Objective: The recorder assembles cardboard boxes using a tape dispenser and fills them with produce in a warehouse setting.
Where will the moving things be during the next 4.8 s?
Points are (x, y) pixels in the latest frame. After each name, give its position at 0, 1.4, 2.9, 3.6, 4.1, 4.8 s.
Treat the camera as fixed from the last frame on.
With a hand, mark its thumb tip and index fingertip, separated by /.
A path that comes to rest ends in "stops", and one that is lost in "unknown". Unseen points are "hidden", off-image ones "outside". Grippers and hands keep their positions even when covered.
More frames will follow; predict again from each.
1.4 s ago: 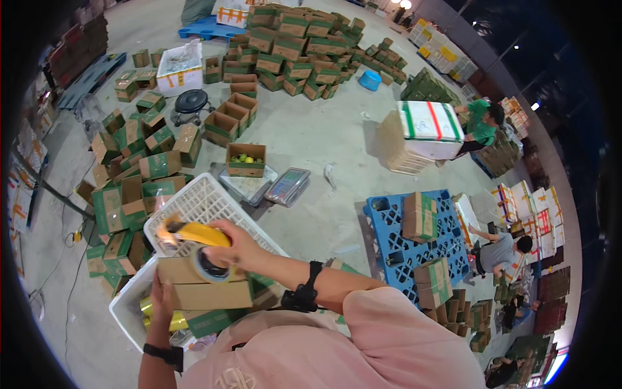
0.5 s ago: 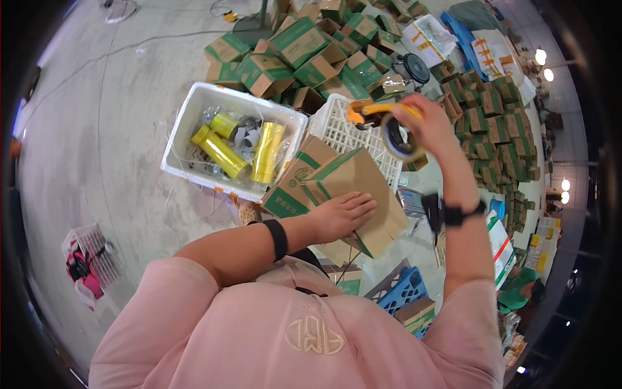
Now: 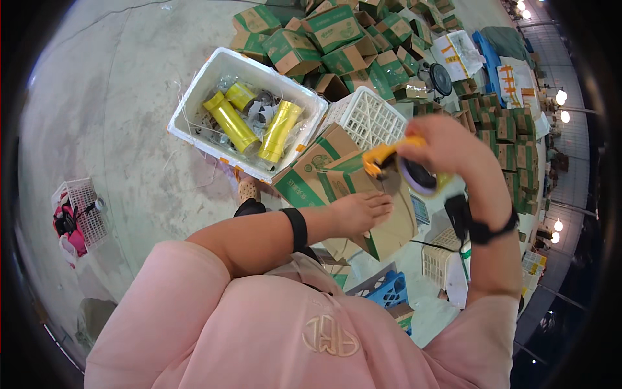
yellow tape dispenser: (403, 165) (382, 172) (385, 234) (409, 219) (404, 177) (476, 193)
brown and green cardboard box: (371, 206) (375, 222) (416, 42) stops
brown and green cardboard box: (313, 170) (313, 170) (355, 192) (383, 203) (383, 207) (373, 204)
left hand: (364, 232)/(388, 213) (349, 250)/(379, 230) (334, 174)/(340, 161) (368, 169)/(368, 141) (364, 235)/(368, 229) (370, 245)/(387, 235)
right hand: (397, 155)/(407, 143) (377, 143)/(385, 139) (385, 246)/(384, 238) (405, 236)/(418, 217) (402, 200)/(416, 171) (470, 215)/(478, 196)

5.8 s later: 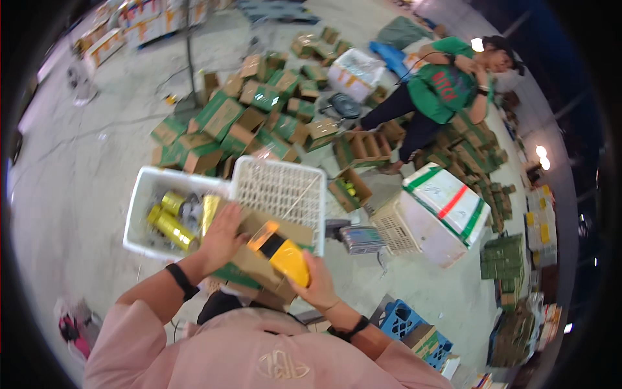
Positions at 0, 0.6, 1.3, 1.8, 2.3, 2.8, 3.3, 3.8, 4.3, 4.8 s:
yellow tape dispenser: (282, 255) (216, 181) (315, 285) (328, 256) (251, 206) (302, 296) (323, 213) (313, 273) (320, 273) (291, 240)
brown and green cardboard box: (260, 258) (320, 254) (292, 242) (288, 234) (317, 261) (314, 240) (299, 168) (297, 139) (295, 112) (295, 112)
brown and green cardboard box: hidden (216, 244) (216, 244) (216, 244) (216, 244) (216, 244) (216, 244) (258, 244) (260, 260) (246, 262)
left hand: (247, 243)/(243, 213) (270, 282)/(276, 254) (253, 277)/(257, 262) (231, 266)/(229, 237) (260, 297)/(269, 271) (257, 294)/(267, 270) (233, 193)/(235, 182) (224, 246)/(212, 226) (220, 237)/(222, 218) (217, 228)/(202, 206)
right hand: (290, 279)/(305, 248) (206, 172)/(219, 162) (330, 303)/(330, 277) (319, 256)/(328, 244) (240, 191)/(249, 183) (308, 301)/(317, 290) (318, 223)/(329, 205) (314, 283)/(313, 281) (325, 282)/(330, 267) (296, 258)/(306, 231)

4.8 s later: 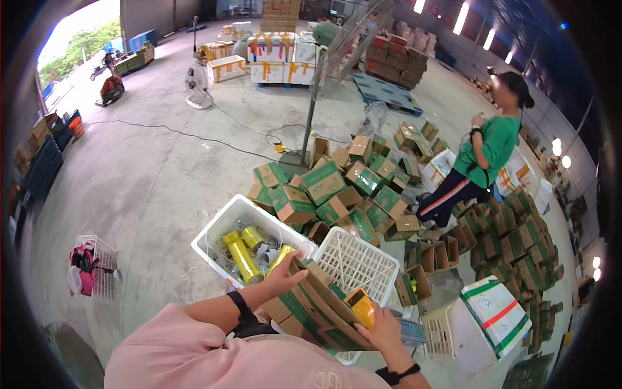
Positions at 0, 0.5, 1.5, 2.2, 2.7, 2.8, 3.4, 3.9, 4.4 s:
yellow tape dispenser: (362, 308) (348, 282) (366, 303) (357, 310) (369, 296) (370, 258) (332, 271) (385, 362) (390, 322)
brown and green cardboard box: (326, 309) (335, 298) (336, 304) (329, 311) (326, 297) (322, 296) (319, 308) (333, 312) (333, 306)
left hand: (308, 275)/(302, 253) (317, 325)/(323, 320) (295, 319)/(302, 303) (329, 284)/(326, 266) (321, 327)/(338, 308) (321, 329)/(339, 307) (329, 331)/(345, 310) (321, 322)/(328, 311) (309, 318)/(315, 297)
right hand: (359, 324)/(376, 306) (345, 298)/(358, 278) (372, 312)/(376, 301) (354, 330)/(376, 310) (368, 305)/(385, 288) (367, 266)/(380, 255) (322, 264)/(332, 257) (384, 374)/(395, 356) (384, 318)/(394, 311)

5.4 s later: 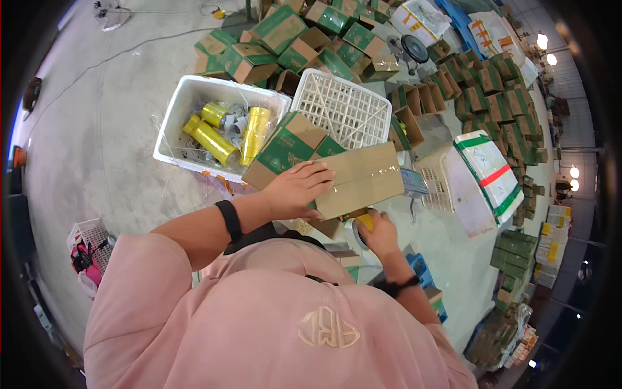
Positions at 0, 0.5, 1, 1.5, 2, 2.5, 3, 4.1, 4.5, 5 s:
yellow tape dispenser: (363, 224) (396, 124) (367, 203) (388, 195) (358, 195) (364, 171) (376, 148) (394, 137) (399, 142) (421, 106)
brown and green cardboard box: (355, 180) (340, 49) (344, 36) stops
green and brown cardboard box: (289, 151) (289, 151) (311, 170) (315, 171) (316, 177) (326, 170) (329, 157) (348, 158) (351, 154) (343, 157)
left hand: (317, 218)/(334, 187) (285, 116)/(270, 98) (283, 158)/(273, 144) (273, 155)/(281, 139) (294, 136)/(281, 116) (294, 133)/(281, 113) (287, 133)/(275, 111) (353, 182)/(348, 179) (380, 190)/(398, 179) (344, 183)/(365, 172)
right hand: (361, 226)/(372, 218) (398, 146)/(399, 138) (365, 214)/(365, 210) (388, 209)/(392, 200) (363, 208)/(372, 186) (364, 188)/(374, 163) (374, 166)/(388, 143) (388, 150)/(403, 141) (413, 152)/(409, 149) (426, 123)/(429, 109)

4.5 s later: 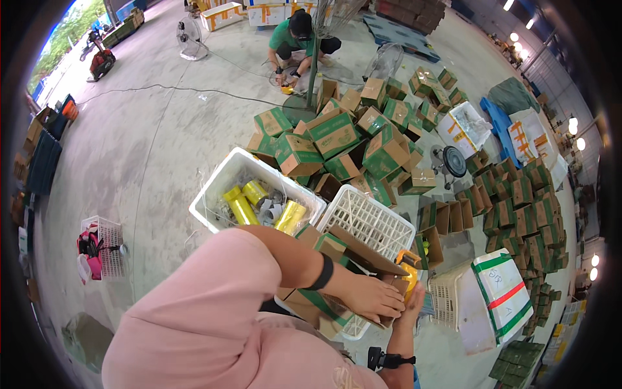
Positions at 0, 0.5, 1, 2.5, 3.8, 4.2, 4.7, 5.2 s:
yellow tape dispenser: (408, 274) (434, 249) (387, 270) (349, 206) (375, 328) (426, 257) (364, 250) (375, 310)
green and brown cardboard box: (360, 280) (352, 281) (339, 280) (353, 284) (364, 291) (361, 275) (361, 287) (382, 281)
left hand: (374, 319)/(394, 312) (346, 304)/(367, 298) (320, 290)/(324, 281) (344, 316)/(364, 294) (335, 289)/(345, 271) (319, 302)/(343, 287) (337, 314)/(358, 296) (337, 309)/(362, 293)
right hand: (417, 287)/(416, 281) (433, 267)/(441, 252) (390, 282)/(403, 263) (334, 194)/(350, 189) (368, 326)/(378, 319) (426, 250)/(436, 249) (354, 235)/(361, 230) (369, 313)/(380, 302)

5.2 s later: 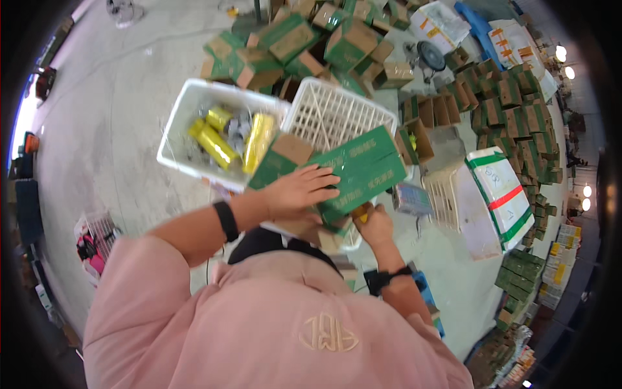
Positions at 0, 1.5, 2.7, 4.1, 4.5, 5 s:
yellow tape dispenser: (363, 213) (338, 228) (394, 198) (326, 200) (328, 118) (305, 162)
green and brown cardboard box: (284, 167) (308, 214) (311, 209) (307, 206) (300, 196) (289, 199)
left hand: (315, 218)/(338, 192) (291, 180)/(279, 148) (332, 236)/(356, 230) (282, 215)/(300, 188) (300, 233)/(319, 207) (302, 232)/(316, 211)
right hand: (355, 217)/(365, 203) (341, 248)/(356, 224) (409, 199)/(409, 196) (322, 232)/(346, 202) (325, 111)/(342, 105) (293, 151)/(308, 137)

